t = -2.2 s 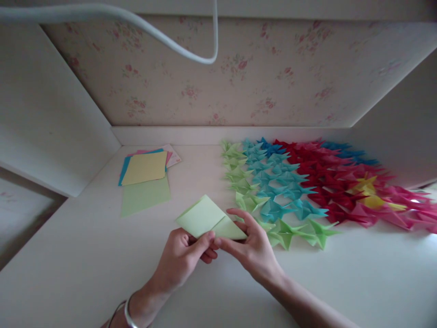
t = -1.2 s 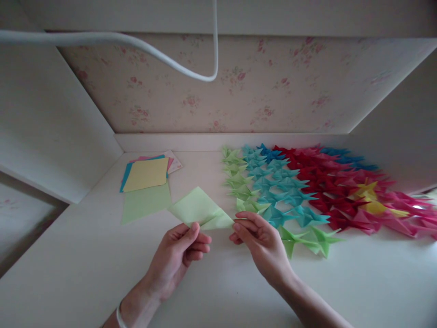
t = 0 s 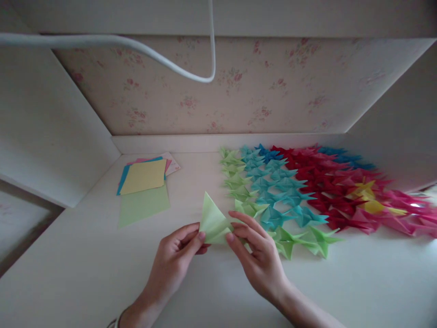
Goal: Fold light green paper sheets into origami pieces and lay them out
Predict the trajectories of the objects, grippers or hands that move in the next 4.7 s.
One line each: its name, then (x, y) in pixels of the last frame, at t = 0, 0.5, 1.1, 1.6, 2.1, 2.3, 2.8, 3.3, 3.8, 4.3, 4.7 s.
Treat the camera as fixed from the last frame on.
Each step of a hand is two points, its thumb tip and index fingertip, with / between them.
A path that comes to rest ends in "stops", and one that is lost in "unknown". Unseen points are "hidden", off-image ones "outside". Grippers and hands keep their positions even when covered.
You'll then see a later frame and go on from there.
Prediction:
left hand: (206, 232)/(209, 225) (208, 234)/(206, 219) (213, 244)/(211, 227) (217, 244)/(218, 249) (214, 242)/(215, 256) (215, 244)/(217, 258) (216, 244)/(217, 257) (216, 245)/(218, 260) (217, 247)/(218, 262) (208, 235)/(208, 251) (216, 241)/(213, 260)
right hand: (230, 235)/(227, 242) (232, 233)/(231, 243) (233, 234)/(236, 246) (231, 233)/(238, 230) (216, 253)/(210, 263) (218, 244)/(210, 266) (220, 239)/(209, 264) (220, 241)/(217, 267) (220, 241)/(222, 269) (255, 213)/(244, 219) (233, 230)/(232, 259)

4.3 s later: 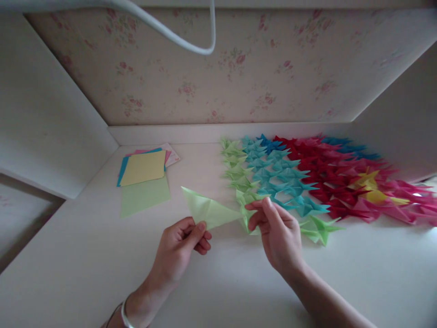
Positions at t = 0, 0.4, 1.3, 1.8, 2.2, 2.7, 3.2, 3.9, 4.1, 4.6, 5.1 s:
light green folded origami paper: (208, 210) (216, 217) (241, 257) (232, 249) (226, 232) (220, 235) (219, 234) (221, 234) (225, 237) (231, 241) (231, 252)
left hand: (209, 224)/(209, 239) (218, 230)/(215, 247) (226, 244)/(222, 268) (218, 235)/(209, 261) (210, 238)/(211, 227) (222, 247)/(219, 219) (216, 245)/(216, 219) (215, 240)/(219, 222) (218, 245)/(219, 219) (223, 252)/(219, 233) (217, 231)/(221, 234)
right hand: (257, 203)/(246, 208) (235, 219)/(233, 247) (228, 233)/(226, 244) (250, 216)/(238, 214) (230, 230)/(245, 253) (222, 243)/(215, 217) (225, 241)/(220, 219) (227, 237)/(223, 216) (235, 236)/(229, 218) (227, 242)/(225, 227) (226, 250)/(228, 212)

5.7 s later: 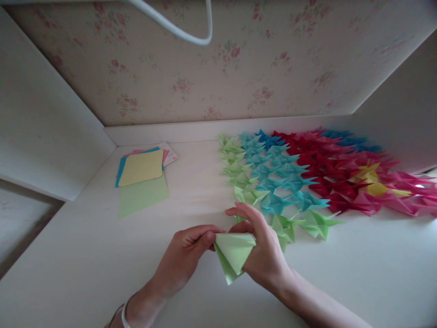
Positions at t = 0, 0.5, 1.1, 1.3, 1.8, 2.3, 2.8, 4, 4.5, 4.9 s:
light green folded origami paper: (233, 251) (231, 255) (219, 254) (212, 245) (209, 253) (220, 233) (218, 234) (223, 243) (223, 247) (221, 247)
left hand: (217, 231)/(224, 233) (218, 230)/(222, 232) (212, 230)/(211, 225) (204, 219)/(204, 216) (210, 223)/(207, 221) (213, 248)/(213, 221) (208, 240)/(209, 227) (215, 260)/(220, 231) (220, 276)/(226, 236) (216, 261)/(225, 239)
right hand: (229, 241)/(234, 207) (234, 242)/(227, 217) (238, 243)/(215, 240) (234, 240)/(215, 242) (227, 251)/(210, 246) (238, 230)/(225, 223) (234, 248)/(228, 225) (232, 252)/(226, 235) (232, 253)/(223, 246) (231, 252)/(221, 246)

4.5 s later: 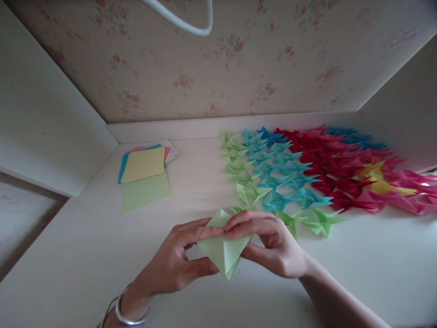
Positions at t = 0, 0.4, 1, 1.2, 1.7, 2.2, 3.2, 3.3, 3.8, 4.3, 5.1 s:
light green folded origami paper: (225, 243) (223, 243) (213, 238) (212, 235) (211, 230) (211, 225) (224, 229) (224, 228) (222, 229) (223, 235) (229, 238)
left hand: (221, 271)/(228, 232) (218, 256)/(227, 235) (211, 239)/(221, 228) (207, 234)/(219, 226) (207, 235)/(218, 225) (212, 237)/(221, 227) (212, 229)/(219, 223) (212, 229)/(218, 220) (210, 228)/(216, 216) (214, 230)/(223, 217) (214, 228)/(219, 223)
right hand: (234, 249)/(224, 242) (233, 248)/(223, 241) (231, 240)/(224, 233) (232, 236)/(222, 229) (232, 227)/(226, 228) (228, 231)/(226, 230) (234, 217)/(232, 223) (231, 219)/(235, 227) (229, 221)/(230, 218) (225, 223)/(222, 219) (232, 214)/(230, 229)

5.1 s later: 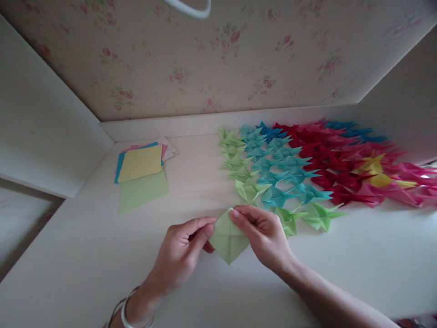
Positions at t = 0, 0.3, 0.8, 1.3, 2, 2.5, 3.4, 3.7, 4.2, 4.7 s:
light green folded origami paper: (229, 236) (228, 232) (220, 247) (214, 245) (207, 246) (210, 238) (219, 242) (220, 240) (220, 248) (223, 244)
left hand: (213, 226)/(219, 220) (224, 234)/(226, 235) (225, 235)/(218, 251) (220, 232)/(221, 242) (210, 216)/(208, 232) (201, 212)/(203, 201) (208, 239)/(221, 232) (211, 238)/(223, 234) (219, 245)/(228, 239) (211, 247)/(215, 243)
right hand: (232, 211)/(230, 226) (228, 216)/(227, 230) (217, 225)/(217, 230) (219, 229)/(216, 222) (226, 234)/(212, 225) (230, 232)/(218, 229) (237, 233)/(226, 228) (235, 228)/(228, 223) (231, 234)/(223, 233) (237, 228)/(236, 231)

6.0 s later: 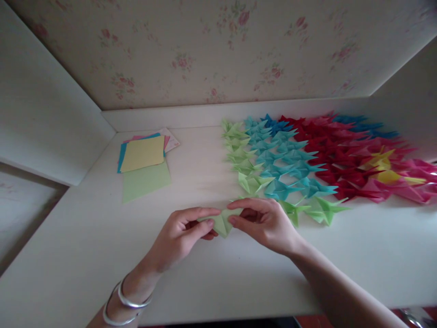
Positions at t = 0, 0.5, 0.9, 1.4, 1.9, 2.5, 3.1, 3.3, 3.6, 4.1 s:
light green folded origami paper: (223, 221) (223, 225) (222, 225) (223, 225) (226, 230) (227, 231) (231, 225) (230, 225) (228, 227) (223, 226)
left hand: (216, 222)/(221, 212) (220, 224)/(224, 212) (219, 221)/(224, 212) (219, 220)/(225, 214) (222, 226)/(229, 217) (224, 228)/(225, 207) (221, 225)/(226, 220) (220, 222)/(226, 222) (221, 221)/(223, 231) (218, 220)/(219, 229)
right hand: (229, 219)/(224, 212) (229, 217)/(224, 216) (227, 219)/(225, 218) (226, 219)/(224, 217) (228, 218)/(222, 218) (224, 221)/(220, 221) (230, 214)/(227, 211) (229, 215)/(226, 213) (227, 217)/(225, 217) (227, 214)/(224, 213)

